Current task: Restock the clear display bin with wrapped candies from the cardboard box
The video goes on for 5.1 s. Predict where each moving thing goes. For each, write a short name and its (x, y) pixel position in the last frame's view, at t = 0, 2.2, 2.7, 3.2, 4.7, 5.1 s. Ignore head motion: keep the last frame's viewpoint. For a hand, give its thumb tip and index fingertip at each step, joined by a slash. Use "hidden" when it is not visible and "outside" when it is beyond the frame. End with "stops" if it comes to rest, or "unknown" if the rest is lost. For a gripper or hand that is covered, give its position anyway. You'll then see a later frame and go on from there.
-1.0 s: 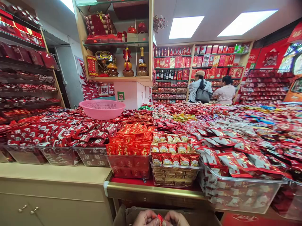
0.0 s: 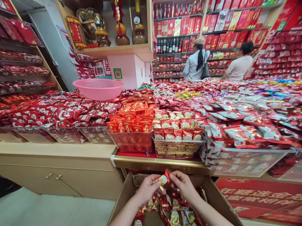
left hand: (162, 178)/(165, 179) (155, 204)/(155, 202) unknown
right hand: (170, 174)/(170, 179) (157, 179)/(155, 181) unknown

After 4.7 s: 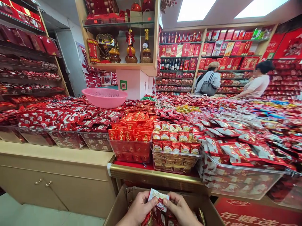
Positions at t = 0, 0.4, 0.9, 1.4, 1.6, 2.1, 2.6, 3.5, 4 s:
white and red candy packet: (159, 199) (161, 193) (161, 195) (161, 198) (163, 195) (162, 190) (161, 191) (157, 189) (151, 180)
left hand: (158, 198)/(160, 200) (158, 194)/(161, 197) (160, 199)/(159, 191) (160, 199)/(158, 187) (159, 196)/(160, 192) (157, 190)/(160, 197) (157, 190)/(159, 199) (152, 187)/(153, 194) (151, 184)/(151, 190)
right hand: (164, 199)/(165, 204) (168, 195)/(165, 200) (171, 198)/(166, 187) (166, 199)/(168, 186) (166, 198)/(167, 192) (168, 194)/(170, 195) (168, 195)/(170, 197) (191, 214)/(181, 210) (163, 216)/(155, 201)

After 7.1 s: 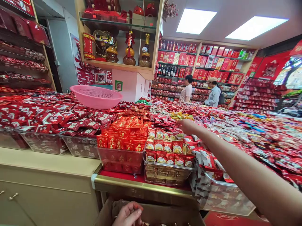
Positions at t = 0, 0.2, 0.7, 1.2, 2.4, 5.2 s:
red and gold wrapped candy: hidden (131, 225) (154, 204) (155, 200) hidden hidden
left hand: (142, 206)/(142, 211) (138, 197)/(140, 202) (153, 196)/(155, 191) (153, 203)/(155, 197) (150, 218)/(154, 218) unknown
right hand: (180, 126)/(176, 124) (167, 153)/(164, 153) (155, 212)/(156, 208) (159, 205)/(157, 202) (167, 134)/(165, 134) (183, 132)/(180, 133)

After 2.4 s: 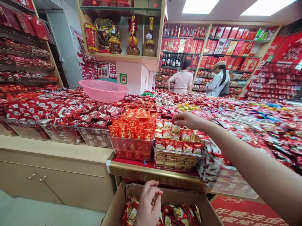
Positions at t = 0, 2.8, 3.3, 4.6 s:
right hand: (175, 123)/(173, 123) (189, 122)/(187, 123) (183, 123)/(187, 123) unknown

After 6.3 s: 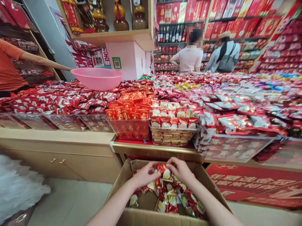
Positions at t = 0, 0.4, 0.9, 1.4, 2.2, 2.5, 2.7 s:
handful of red and gold candies: (157, 172) (155, 180) (154, 176) (153, 175) (154, 175) (153, 176) (151, 172)
red and gold wrapped candy: (166, 172) (176, 144) (187, 110) (187, 111) (188, 113) (188, 113) hidden
left hand: (159, 173)/(160, 164) (157, 186)/(158, 181) (153, 181)/(154, 174) (153, 182)/(154, 174) (154, 181)/(155, 174) (154, 178)/(154, 172) (156, 170)/(156, 168)
right hand: (167, 164)/(167, 167) (164, 161)/(161, 162) (184, 105)/(185, 104) (191, 111)/(189, 110) (178, 103)/(179, 106) (175, 104)/(174, 106) (166, 134)/(164, 133)

